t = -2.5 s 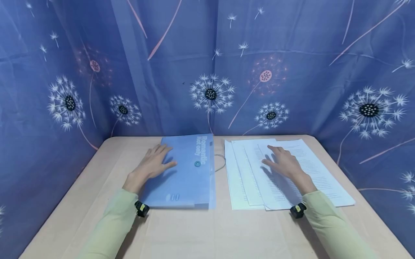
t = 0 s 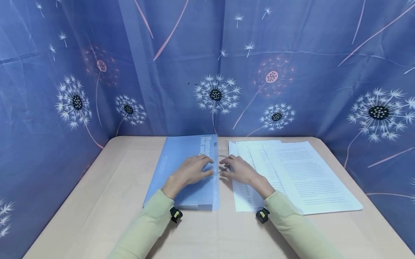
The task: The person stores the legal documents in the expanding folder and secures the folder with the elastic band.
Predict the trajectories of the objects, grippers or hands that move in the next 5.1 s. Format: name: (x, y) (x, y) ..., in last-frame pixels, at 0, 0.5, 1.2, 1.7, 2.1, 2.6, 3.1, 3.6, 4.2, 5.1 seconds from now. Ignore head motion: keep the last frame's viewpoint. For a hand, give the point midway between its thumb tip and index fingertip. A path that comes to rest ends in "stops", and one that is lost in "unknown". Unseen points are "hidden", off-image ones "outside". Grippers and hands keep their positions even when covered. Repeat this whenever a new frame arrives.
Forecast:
left hand: (216, 167) (219, 168) (221, 173) (220, 174) (219, 169) (213, 160) (203, 153) (193, 146) (180, 141) (185, 143)

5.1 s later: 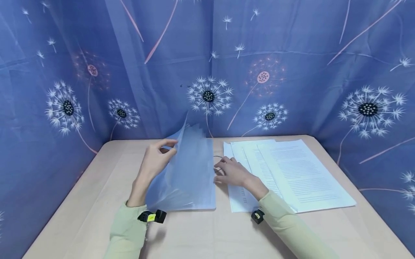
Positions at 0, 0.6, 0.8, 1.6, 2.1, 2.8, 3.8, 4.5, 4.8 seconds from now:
right hand: (216, 173) (242, 159) (250, 156) (277, 153) (294, 155) (306, 158) (316, 164) (319, 164) (321, 161)

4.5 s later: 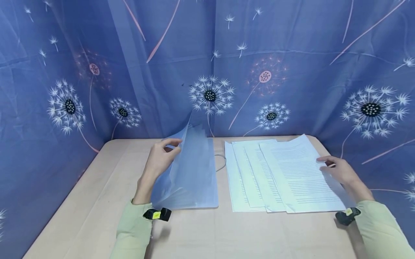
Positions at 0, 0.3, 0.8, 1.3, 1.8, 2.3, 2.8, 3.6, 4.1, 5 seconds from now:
white printed document: (299, 173) (299, 174) (298, 175) (301, 175) (301, 172) (300, 164) (295, 155) (283, 147) (270, 142) (250, 135)
right hand: (321, 164) (323, 162) (324, 165) (326, 166) (324, 157) (326, 148) (321, 140) (308, 130) (297, 123) (276, 117)

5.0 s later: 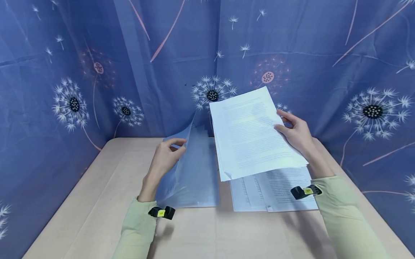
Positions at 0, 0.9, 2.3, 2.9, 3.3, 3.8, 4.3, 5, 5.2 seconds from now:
white printed document: (253, 135) (231, 136) (214, 147) (208, 150) (202, 151) (198, 154) (197, 155) (194, 156) (193, 157)
right hand: (279, 117) (258, 120) (240, 128) (228, 129) (221, 132) (213, 139) (213, 139) (206, 143) (202, 145)

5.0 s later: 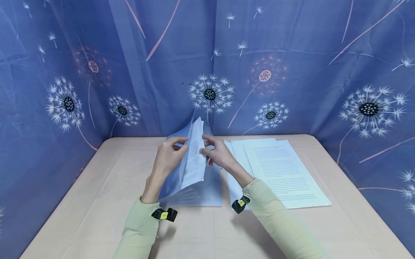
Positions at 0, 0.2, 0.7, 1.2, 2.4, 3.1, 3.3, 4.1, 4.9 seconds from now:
right hand: (203, 142) (200, 144) (204, 144) (219, 143) (263, 144) (280, 149) (285, 151) (296, 158) (301, 161)

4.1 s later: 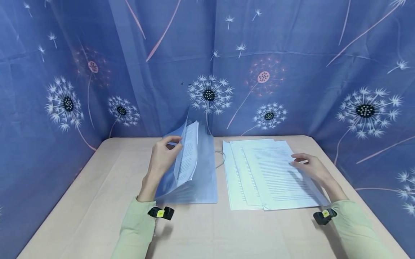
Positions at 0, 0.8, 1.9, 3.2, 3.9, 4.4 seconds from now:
white printed document: (283, 173) (283, 173) (279, 174) (280, 165) (272, 159) (265, 157)
right hand: (294, 159) (299, 161) (299, 166) (304, 156) (296, 148) (291, 143)

